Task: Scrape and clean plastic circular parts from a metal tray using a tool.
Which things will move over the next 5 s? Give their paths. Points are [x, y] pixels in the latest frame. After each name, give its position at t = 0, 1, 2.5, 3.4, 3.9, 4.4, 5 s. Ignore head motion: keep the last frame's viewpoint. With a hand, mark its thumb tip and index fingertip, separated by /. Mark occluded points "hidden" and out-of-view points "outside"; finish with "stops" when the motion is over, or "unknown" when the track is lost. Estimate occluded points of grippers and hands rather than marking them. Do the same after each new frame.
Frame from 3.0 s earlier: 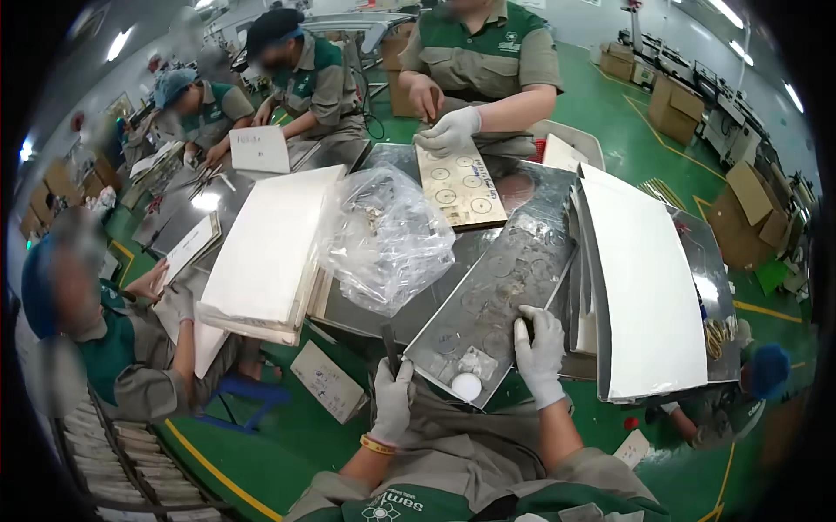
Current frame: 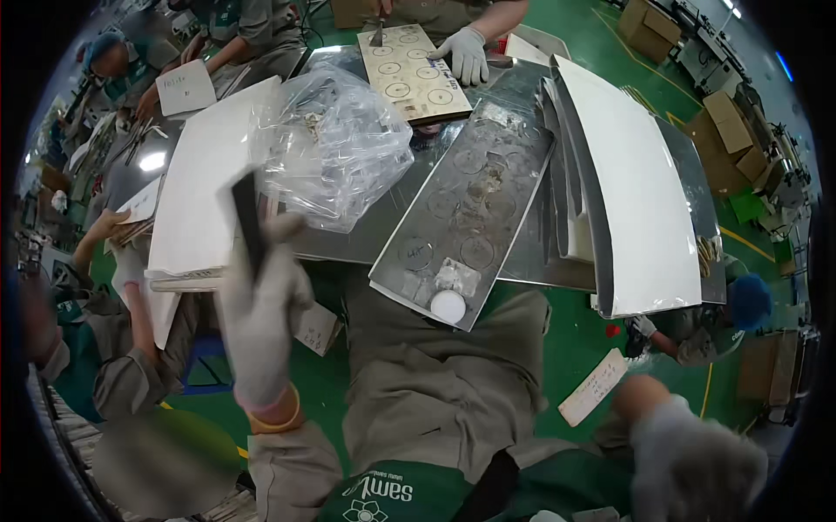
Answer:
flat metal scraper: [248, 222] hidden [433, 242] [380, 290] [378, 293] [413, 250] [430, 235]
left hand: [278, 249]/[290, 219] [446, 252]/[465, 234] [406, 265]/[428, 239] [380, 315]/[376, 288] [378, 321]/[373, 293] [388, 275]/[413, 247] [399, 259]/[426, 235]

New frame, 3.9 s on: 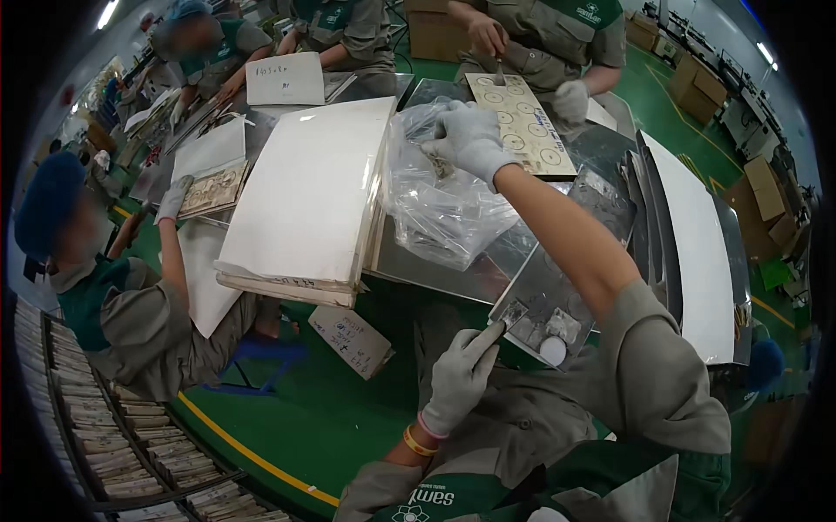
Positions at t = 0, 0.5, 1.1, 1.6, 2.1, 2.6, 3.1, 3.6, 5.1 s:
flat metal scraper: [503, 324] [534, 291] [547, 280] [539, 290] [546, 276] [536, 287] [529, 267] [512, 260] [551, 286]
long rectangular metal tray: [562, 274] [565, 268] [561, 265] [558, 268] [558, 264] [558, 264] [538, 255] [520, 264] [564, 261]
left hand: [496, 348]/[500, 323] [510, 309]/[535, 288] [523, 297]/[544, 279] [510, 305]/[536, 286] [520, 286]/[541, 272] [507, 297]/[533, 280] [515, 282]/[527, 265] [498, 264]/[507, 253] [525, 306]/[549, 282]
right hand: [424, 144]/[440, 130] [575, 231]/[584, 212] [565, 233]/[574, 215] [568, 233]/[578, 217] [568, 232]/[575, 216] [574, 233]/[577, 220] [559, 219]/[561, 209] [548, 209]/[548, 213] [584, 223]/[586, 216]

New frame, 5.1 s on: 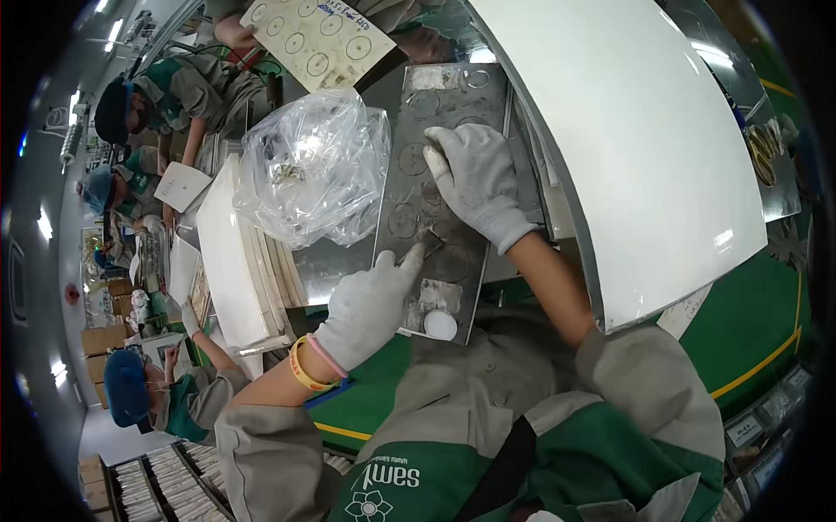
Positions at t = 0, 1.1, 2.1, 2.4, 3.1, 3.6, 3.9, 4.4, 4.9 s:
flat metal scraper: [422, 248] [434, 240] [423, 235] [417, 253] [401, 247] [416, 233] [402, 218] [420, 230] [389, 217]
left hand: [394, 290]/[417, 246] [428, 288]/[429, 238] [414, 263]/[420, 231] [407, 280]/[410, 253] [392, 274]/[395, 244] [402, 262]/[410, 234] [393, 256]/[397, 217] [396, 264]/[409, 228] [375, 247]/[383, 216]
right hand: [431, 148]/[435, 134] [434, 151]/[438, 139] [440, 160]/[438, 148] [445, 162]/[444, 146] [440, 160]/[438, 148] [437, 168]/[437, 153] [442, 161]/[440, 151] [441, 167]/[439, 153] [450, 159]/[442, 148]

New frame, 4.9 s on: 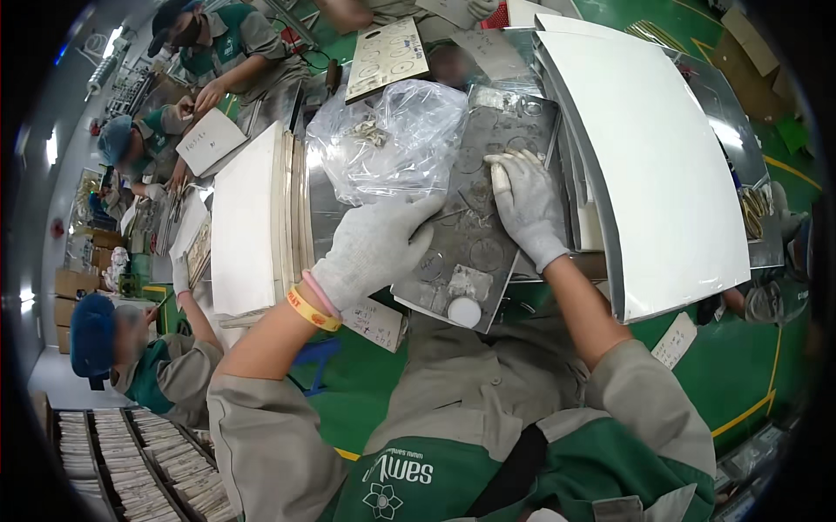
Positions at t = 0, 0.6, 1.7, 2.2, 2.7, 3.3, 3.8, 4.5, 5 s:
flat metal scraper: [444, 204] [476, 233] [467, 203] [471, 242] [473, 220] [473, 223] [470, 210] stops
left hand: [426, 228]/[437, 202] [449, 262]/[451, 248] [456, 223]/[459, 205] [454, 263]/[464, 241] [458, 260]/[458, 238] [460, 255]/[465, 232] [459, 239]/[457, 228] [455, 232]/[454, 221] [450, 236]/[452, 226]

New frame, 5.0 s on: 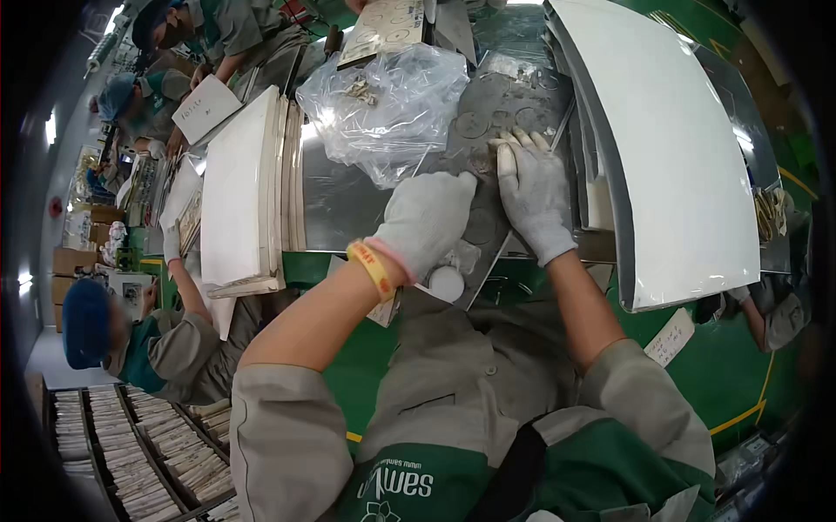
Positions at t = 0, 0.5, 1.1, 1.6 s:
flat metal scraper: [473, 179] [476, 205] [460, 194] [463, 201]
left hand: [454, 203]/[456, 193] [453, 215]/[457, 205] [441, 209]/[444, 199] [445, 219]/[447, 206]

